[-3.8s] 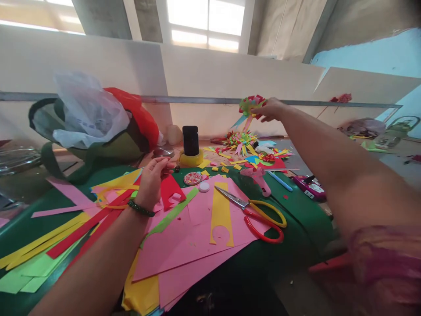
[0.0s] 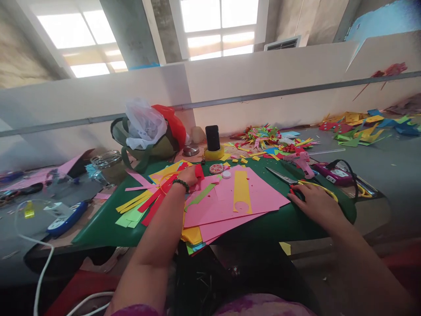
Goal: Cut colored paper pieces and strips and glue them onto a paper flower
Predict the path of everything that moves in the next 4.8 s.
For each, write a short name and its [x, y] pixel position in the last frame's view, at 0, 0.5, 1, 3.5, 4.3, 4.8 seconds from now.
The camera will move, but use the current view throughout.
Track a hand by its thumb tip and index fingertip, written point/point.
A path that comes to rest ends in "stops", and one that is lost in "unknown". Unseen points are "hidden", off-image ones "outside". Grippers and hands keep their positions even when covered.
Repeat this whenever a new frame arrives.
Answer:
red paper piece: [198, 174] [171, 141] [166, 159] hidden [181, 172] [181, 172]
yellow paper strip with round cutout: [241, 191] [241, 191] [241, 189] hidden [219, 176] hidden
left hand: [201, 176]/[197, 170] [176, 155]/[181, 154] [172, 156]/[179, 151] unknown
right hand: [289, 193]/[291, 190] [273, 194]/[271, 191] [246, 193]/[241, 187] [223, 177]/[224, 173] [220, 165]/[216, 156] [221, 166]/[218, 161]

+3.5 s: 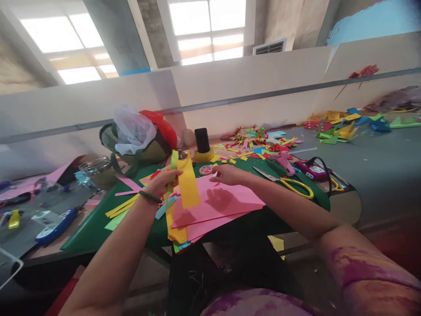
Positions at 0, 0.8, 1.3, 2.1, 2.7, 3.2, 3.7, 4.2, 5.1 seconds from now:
long red paper strip: [135, 200] [135, 200] [135, 200] [149, 192] [131, 143] [157, 119] [156, 184] [143, 196] [143, 196]
right hand: [209, 178]/[211, 174] [206, 166]/[203, 158] [208, 168]/[205, 163] [211, 173]/[208, 175] [211, 167]/[209, 169] [213, 162]/[211, 165] [215, 161]/[212, 163] [209, 187]/[206, 187] [185, 201]/[180, 197]

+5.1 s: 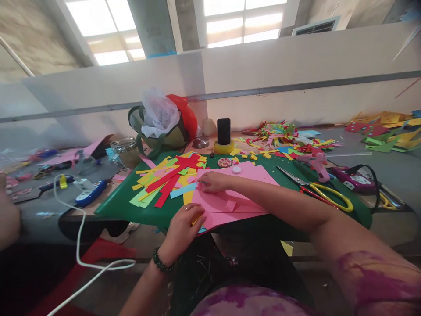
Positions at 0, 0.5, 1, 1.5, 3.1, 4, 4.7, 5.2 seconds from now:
light blue paper strip: [184, 190] [184, 190] [205, 180] [204, 178] [187, 185] stops
small pink paper scrap: [199, 186] [226, 196] hidden hidden hidden [209, 158] stops
left hand: [205, 215]/[206, 213] [198, 202]/[196, 191] [197, 177]/[196, 184] [207, 178]/[210, 173] [208, 221]/[200, 210] [193, 198]/[198, 211] [204, 216]/[210, 207] [233, 230]/[237, 200]
right hand: [202, 190]/[197, 185] [229, 200]/[227, 200] [224, 176]/[221, 176] [228, 211]/[224, 193] unknown

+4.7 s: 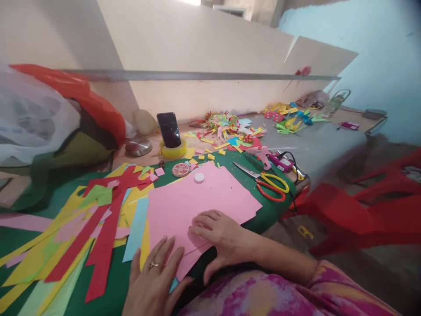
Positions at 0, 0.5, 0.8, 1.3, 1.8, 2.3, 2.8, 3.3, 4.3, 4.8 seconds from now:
left hand: [178, 268]/[182, 249] [215, 259]/[211, 222] [215, 256]/[212, 221] [230, 245]/[218, 220] [225, 239]/[218, 219] [222, 235]/[219, 222] [224, 234]/[218, 223] [225, 233]/[218, 222] [228, 230]/[218, 220] [227, 229]/[217, 220]
right hand: [200, 280]/[190, 231] [223, 197]/[216, 182] [248, 197]/[242, 198] [228, 204]/[226, 186] [223, 186]/[227, 173] [230, 188]/[233, 174] [229, 206]/[231, 184] [235, 187]/[233, 186] [239, 185]/[238, 188] [235, 179]/[229, 180]

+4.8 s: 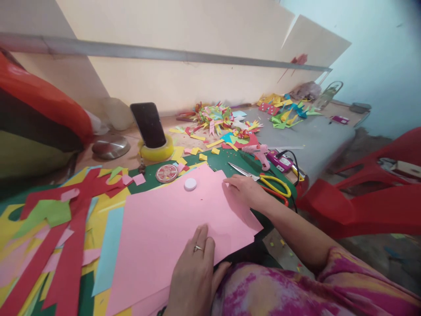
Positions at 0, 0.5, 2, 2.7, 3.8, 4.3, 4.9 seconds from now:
right hand: [231, 184]/[224, 185] [233, 177]/[232, 180] [232, 183]/[228, 185] [231, 178]/[231, 181] [209, 176]/[203, 177] [208, 163]/[205, 166] [225, 174]/[220, 177]

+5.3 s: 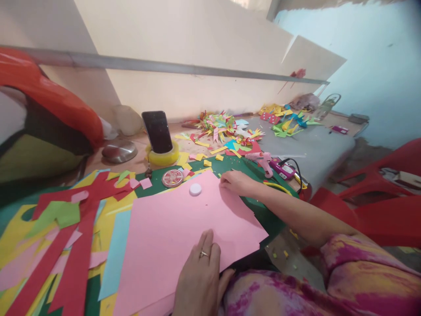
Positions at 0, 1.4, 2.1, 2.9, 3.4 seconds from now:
right hand: [223, 184]/[223, 187] [231, 185]/[230, 187] [234, 181]/[233, 182] [230, 188]/[229, 190] [240, 189]/[240, 193]

